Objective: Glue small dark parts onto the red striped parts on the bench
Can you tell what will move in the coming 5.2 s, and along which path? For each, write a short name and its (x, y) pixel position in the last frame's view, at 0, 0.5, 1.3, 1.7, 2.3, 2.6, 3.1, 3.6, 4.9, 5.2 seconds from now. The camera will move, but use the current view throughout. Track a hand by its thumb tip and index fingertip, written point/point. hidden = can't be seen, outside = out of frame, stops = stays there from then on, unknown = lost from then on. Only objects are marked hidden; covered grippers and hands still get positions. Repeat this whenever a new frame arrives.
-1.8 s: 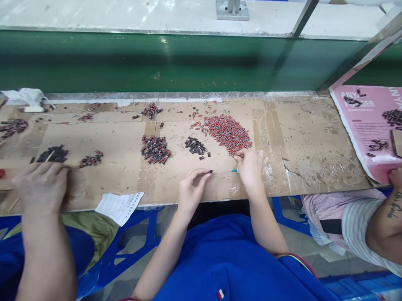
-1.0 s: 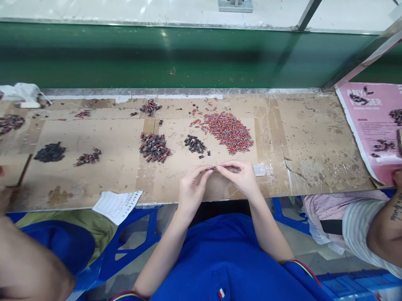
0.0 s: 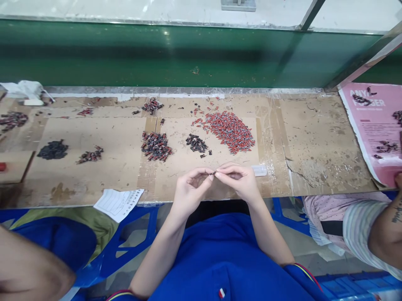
clear glue bottle with blue nozzle: (258, 171) (251, 172) (257, 169) (239, 166) (226, 168) (224, 167) (225, 167) (226, 167) (242, 160) (242, 160)
small dark part: hidden hidden hidden (199, 171) (204, 171) (204, 171) (204, 171) (204, 171) (207, 168) (206, 167)
small red striped part: hidden hidden hidden hidden hidden hidden hidden hidden (228, 146) (219, 152)
left hand: (215, 176)/(214, 175) (164, 150)/(164, 147) (201, 163)/(206, 163) (195, 171)/(196, 171) (203, 173)/(204, 171) (202, 173)/(203, 173) (201, 173)/(202, 173) (201, 173)/(203, 173) (205, 170)/(207, 168) (204, 169)/(206, 168)
right hand: (215, 176)/(215, 177) (245, 177)/(246, 163) (250, 171)/(252, 166) (240, 162)/(239, 165) (223, 165)/(224, 171) (221, 165)/(221, 169) (223, 164)/(222, 169) (225, 165)/(224, 170) (230, 147)/(226, 146) (222, 150)/(219, 149)

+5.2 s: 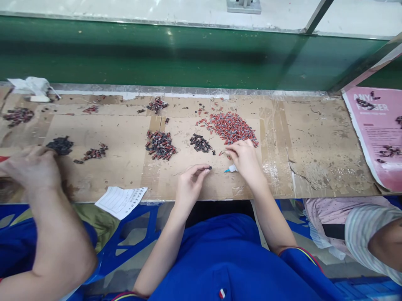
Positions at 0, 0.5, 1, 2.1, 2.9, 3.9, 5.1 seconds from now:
clear glue bottle with blue nozzle: (234, 168) (234, 168) (234, 168) (234, 168) (244, 164) (240, 169) (238, 169)
small dark part: (209, 167) (206, 166) (208, 169) (207, 177) hidden hidden hidden
small red striped part: (222, 152) (209, 164) (211, 169) (210, 177) hidden hidden hidden
left hand: (208, 170)/(209, 168) (205, 168)/(205, 166) (207, 171)/(208, 169) (211, 178)/(208, 177) (191, 144)/(194, 144) (214, 173)/(213, 169) (213, 173)/(212, 170)
right hand: (225, 151)/(223, 150) (211, 162)/(209, 164) (210, 170)/(209, 170) (208, 179)/(208, 176) (245, 171)/(244, 161) (235, 166)/(237, 169) (233, 167)/(233, 169)

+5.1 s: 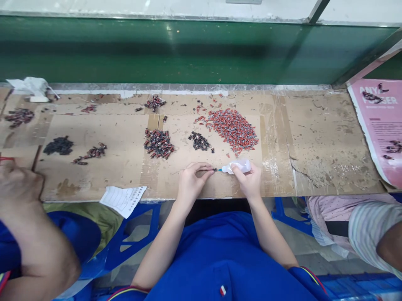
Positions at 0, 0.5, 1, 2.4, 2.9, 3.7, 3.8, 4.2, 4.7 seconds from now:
clear glue bottle with blue nozzle: (237, 167) (246, 166) (237, 174) (237, 174) (246, 168) (256, 165) (252, 166) (231, 167) (226, 168)
small dark part: (215, 169) (208, 166) (210, 165) (194, 160) hidden hidden hidden hidden hidden
small red striped part: (228, 156) (228, 156) (224, 154) (196, 159) hidden hidden hidden hidden hidden
left hand: (213, 171)/(211, 168) (204, 167)/(209, 165) (208, 168)/(210, 165) (192, 164)/(192, 162) (185, 149)/(186, 147) (207, 170)/(211, 172) (207, 171)/(212, 169) (205, 174)/(208, 169) (205, 172)/(206, 170)
right hand: (232, 165)/(232, 166) (240, 159)/(248, 150) (221, 156)/(219, 156) (230, 167)/(229, 159) (247, 170)/(246, 161) (259, 161)/(253, 159) (256, 160)/(249, 160) (227, 165)/(228, 168) (222, 166)/(222, 170)

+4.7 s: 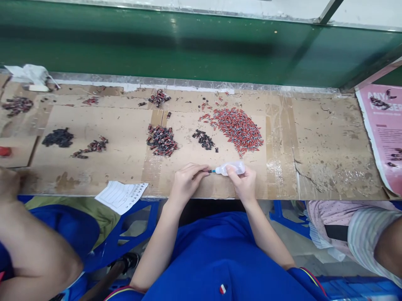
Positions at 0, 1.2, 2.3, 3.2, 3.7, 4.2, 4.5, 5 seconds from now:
clear glue bottle with blue nozzle: (231, 169) (241, 171) (250, 170) (250, 170) (250, 170) (243, 170) (256, 169) (250, 167)
small dark part: (209, 171) (209, 171) (213, 167) (211, 170) (201, 165) hidden hidden hidden
small red striped part: hidden hidden (216, 166) (214, 169) (203, 164) hidden hidden hidden
small dark part: hidden hidden hidden hidden hidden hidden (196, 142) (203, 166)
left hand: (208, 171)/(209, 170) (207, 170)/(210, 171) (210, 169)/(215, 167) (213, 174)/(214, 170) (197, 167)/(199, 165) (190, 132)/(192, 134) (193, 141)/(196, 140) (198, 164)/(200, 165)
right hand: (226, 167)/(226, 170) (237, 170)/(246, 162) (217, 167)/(214, 168) (216, 171)/(213, 173) (220, 179)/(220, 167) (242, 178)/(243, 168) (256, 174)/(256, 165) (249, 163)/(246, 165)

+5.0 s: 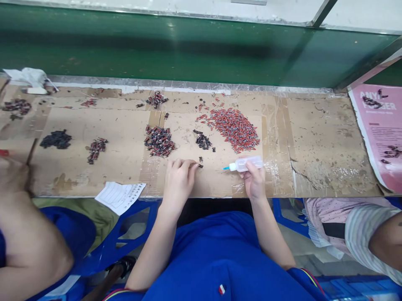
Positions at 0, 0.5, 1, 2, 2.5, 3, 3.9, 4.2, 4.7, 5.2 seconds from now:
clear glue bottle with blue nozzle: (246, 165) (227, 164) (225, 163) (236, 165) (235, 170) (235, 170) (235, 170) (235, 170) (235, 170) (240, 171)
small dark part: (200, 166) (204, 167) (204, 166) (204, 166) (204, 165) (209, 166) (217, 176) (217, 177) (213, 171) hidden
small red striped part: hidden hidden hidden hidden (236, 150) (224, 152) (220, 175) (220, 177) (215, 171) hidden
left hand: (196, 164)/(197, 164) (201, 168)/(203, 168) (201, 167)/(203, 168) (201, 168)/(202, 168) (202, 167)/(202, 166) (207, 167)/(210, 165) (220, 178)/(217, 176) (219, 177)/(218, 176) (212, 173)/(213, 172) (184, 152)/(189, 150)
right hand: (245, 161)/(243, 163) (222, 161)/(222, 164) (220, 161)/(220, 163) (229, 165)/(238, 157) (238, 149)/(235, 153) (228, 154)/(223, 156) (225, 175)/(216, 179) (222, 179)/(216, 176) (218, 173)/(213, 168) (237, 176)/(238, 165)

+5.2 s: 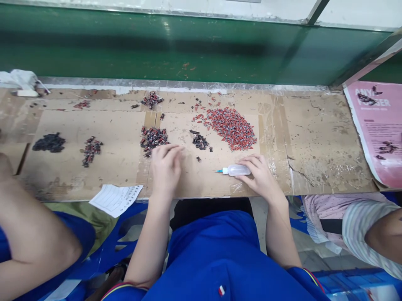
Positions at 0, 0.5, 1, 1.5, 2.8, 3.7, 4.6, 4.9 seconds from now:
clear glue bottle with blue nozzle: (237, 170) (245, 163) (229, 161) (229, 160) (248, 163) stops
small dark part: (199, 159) (206, 164) (207, 167) (207, 167) (203, 165) (208, 163) (209, 164) (208, 167)
left hand: (180, 153)/(185, 150) (205, 166)/(206, 166) (205, 170)/(207, 166) (205, 169)/(206, 166) (200, 167)/(203, 166) (206, 167)/(208, 164) (212, 167)/(209, 164) (212, 169)/(209, 166)
right hand: (235, 175)/(235, 165) (243, 160)/(240, 163) (225, 159)/(228, 163) (226, 158)/(228, 162) (232, 149)/(236, 153) (216, 164)/(209, 164) (215, 169)/(206, 168) (217, 171)/(206, 170)

